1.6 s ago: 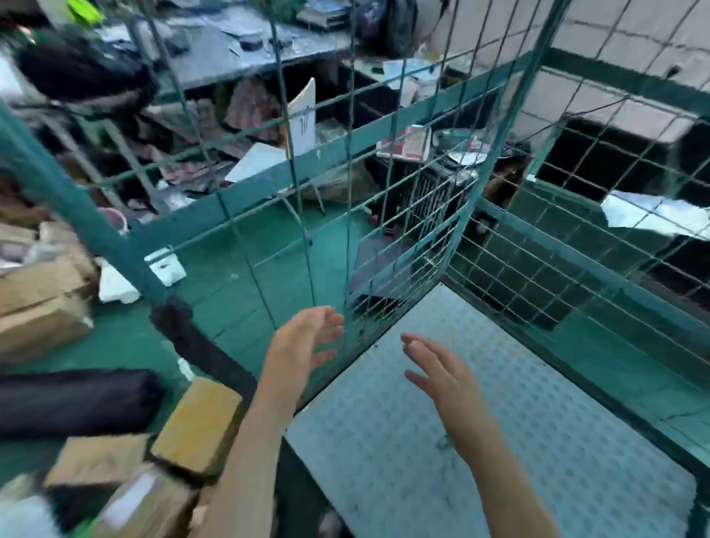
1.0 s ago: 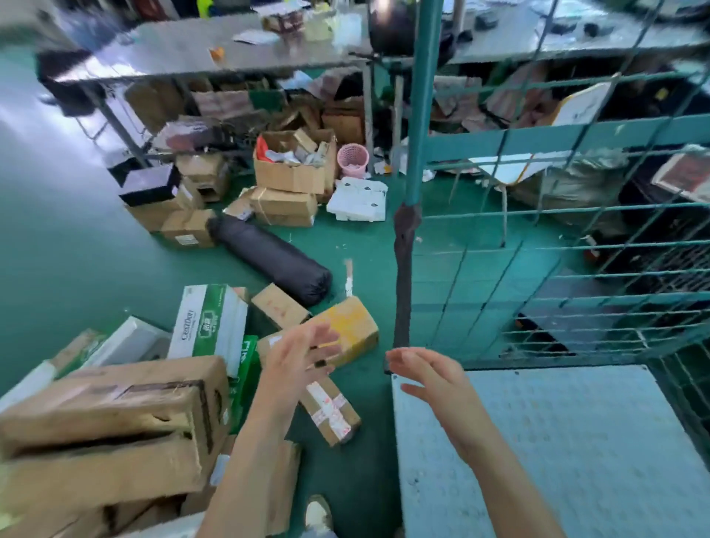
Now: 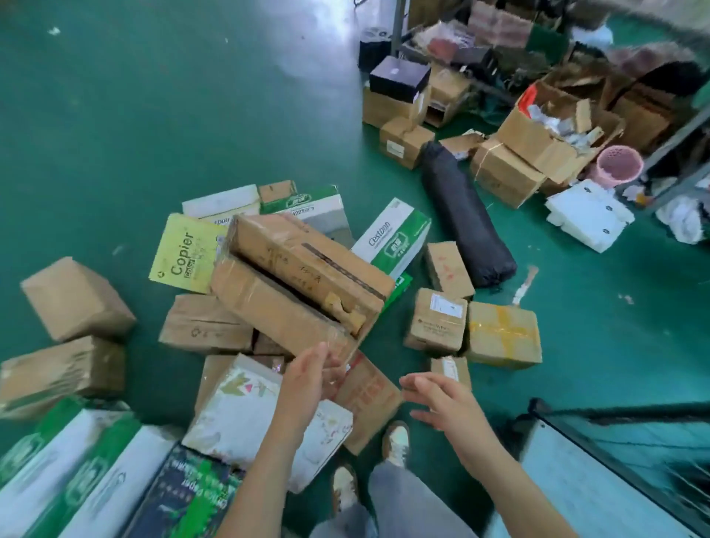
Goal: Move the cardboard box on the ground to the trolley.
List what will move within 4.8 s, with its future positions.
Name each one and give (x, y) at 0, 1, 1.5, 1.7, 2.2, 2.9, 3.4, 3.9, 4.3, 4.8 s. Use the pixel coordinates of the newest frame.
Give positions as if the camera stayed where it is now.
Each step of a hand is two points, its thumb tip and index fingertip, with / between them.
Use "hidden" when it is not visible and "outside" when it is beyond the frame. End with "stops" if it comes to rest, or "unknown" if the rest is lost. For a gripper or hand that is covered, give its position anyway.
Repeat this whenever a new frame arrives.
large open brown cardboard box with handwriting: (302, 286) (303, 282) (311, 290) (330, 302) (400, 373) outside outside outside outside outside
left hand: (322, 345)/(340, 357) (321, 331)/(305, 343) (318, 337)/(288, 352) (333, 358)/(314, 330) (422, 401)/(413, 384) outside outside outside outside outside
right hand: (417, 381)/(403, 384) (347, 335)/(357, 339) (368, 336)/(372, 334) (385, 349)/(387, 349) (490, 444)/(488, 443) outside unknown

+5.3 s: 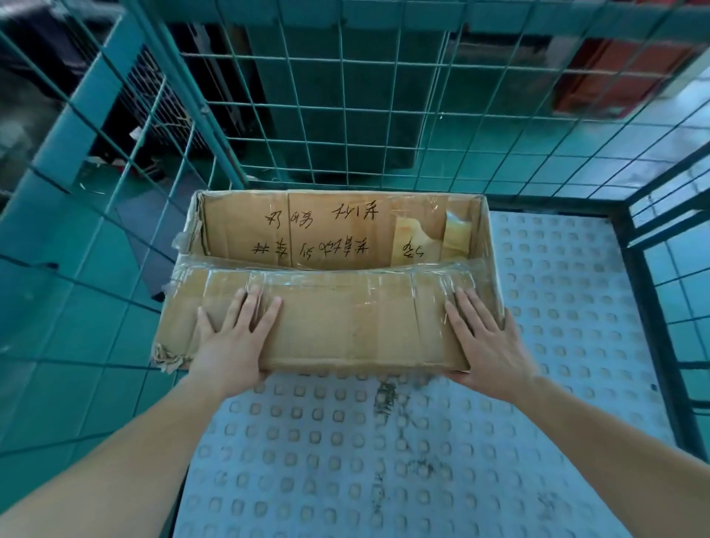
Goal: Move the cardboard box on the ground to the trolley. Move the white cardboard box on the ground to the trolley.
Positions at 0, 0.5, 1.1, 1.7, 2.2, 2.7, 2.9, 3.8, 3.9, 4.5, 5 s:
large open brown cardboard box with handwriting: (333, 280) (331, 246) (327, 219) (330, 221) (325, 225) (336, 223) stops
left hand: (276, 369)/(274, 294) (264, 306)/(280, 253) (231, 255)/(255, 203) (233, 253)/(252, 196) (231, 257)/(252, 202) (412, 197)/(376, 182) outside/(626, 144) unknown
right hand: (442, 379)/(457, 305) (440, 316)/(448, 262) (414, 263)/(424, 211) (408, 266)/(436, 203) (408, 266)/(434, 207) (493, 267)/(481, 260) outside unknown

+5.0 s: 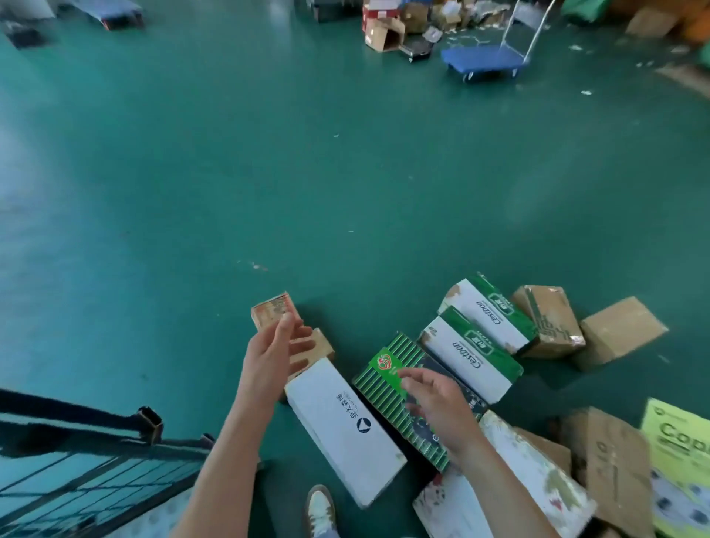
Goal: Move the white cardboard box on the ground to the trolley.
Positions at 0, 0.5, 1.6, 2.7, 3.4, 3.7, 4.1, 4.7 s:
white Asia Symbol cardboard box: (345, 430) (345, 430) (343, 441) (344, 438) (324, 442) outside outside outside
left hand: (289, 318)/(307, 329) (311, 392)/(317, 402) (316, 384)/(299, 380) (269, 403)/(254, 421) (170, 523)/(148, 537) outside outside unknown
right hand: (402, 383)/(395, 380) (374, 427)/(373, 428) (406, 468)/(403, 470) (416, 418)/(420, 419) (400, 377)/(403, 378) (309, 426)/(310, 430) outside outside

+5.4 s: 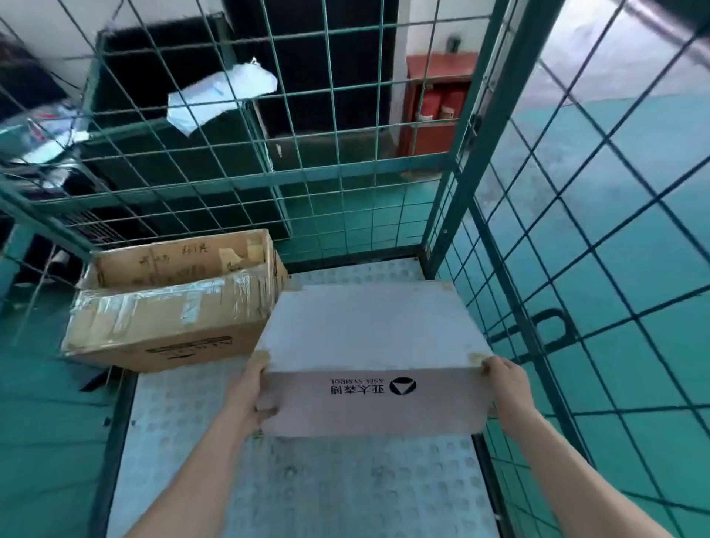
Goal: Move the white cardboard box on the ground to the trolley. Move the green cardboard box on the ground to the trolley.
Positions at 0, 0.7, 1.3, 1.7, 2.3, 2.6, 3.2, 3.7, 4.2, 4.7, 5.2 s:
white Asia Symbol cardboard box: (375, 355) (359, 320) (352, 314) (345, 288) (344, 284) (342, 289) (342, 289) hidden hidden hidden hidden
left hand: (272, 351)/(267, 365) (289, 347)/(286, 346) (301, 348)/(293, 348) (299, 327)/(293, 333) (299, 322)/(299, 327) (354, 342)/(358, 344) outside unknown
right hand: (483, 368)/(483, 377) (435, 343)/(427, 332) (416, 345)/(414, 337) (402, 321)/(403, 310) (399, 321)/(414, 302) (410, 364)/(430, 349) outside unknown

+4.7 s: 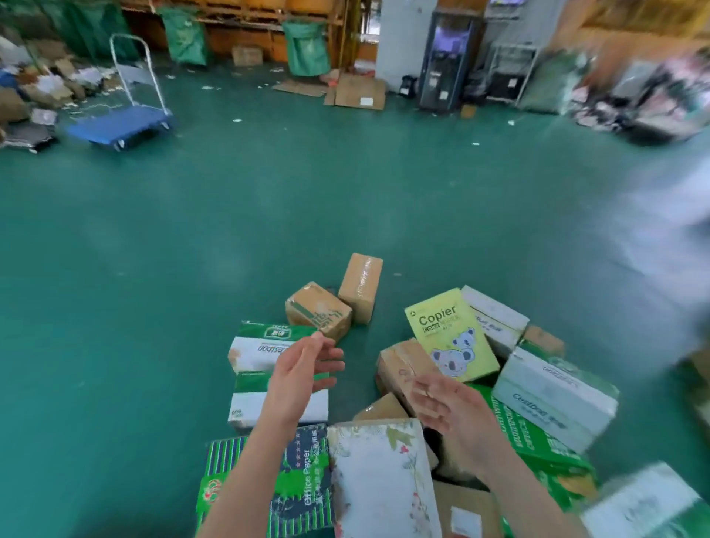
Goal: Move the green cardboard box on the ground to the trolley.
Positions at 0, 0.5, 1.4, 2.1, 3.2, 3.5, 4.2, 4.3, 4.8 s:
green and navy striped Office Paper box: (272, 486) (272, 486) (272, 486) (272, 486) (268, 479) (269, 481) (245, 491) (242, 492) (250, 472)
left hand: (316, 336)/(335, 348) (361, 353)/(375, 367) (489, 334)/(499, 350) (283, 380)/(296, 389) (214, 478)/(194, 479) (212, 486)/(197, 490) (186, 481)/(157, 512) (176, 481)/(148, 517) (151, 492)/outside
right hand: (428, 383)/(417, 381) (456, 415)/(445, 410) (566, 416)/(553, 409) (383, 392)/(375, 395) (315, 460)/(326, 448) (321, 463)/(323, 459) (290, 449)/(294, 449) (288, 444)/(291, 447) (290, 391)/(300, 400)

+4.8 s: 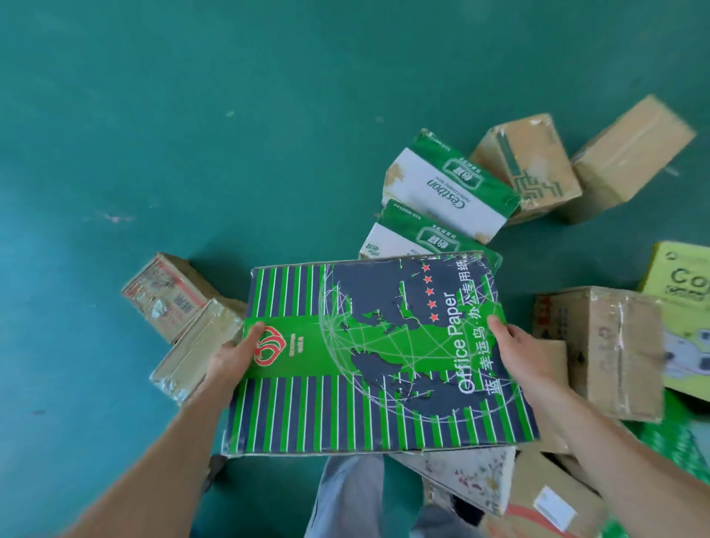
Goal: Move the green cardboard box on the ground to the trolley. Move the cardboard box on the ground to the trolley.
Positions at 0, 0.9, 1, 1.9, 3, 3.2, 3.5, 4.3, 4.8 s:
green and navy striped Office Paper box: (377, 355) outside outside outside outside outside outside outside outside
left hand: (270, 319)/(252, 352) outside outside unknown
right hand: (493, 314)/(490, 325) outside outside unknown

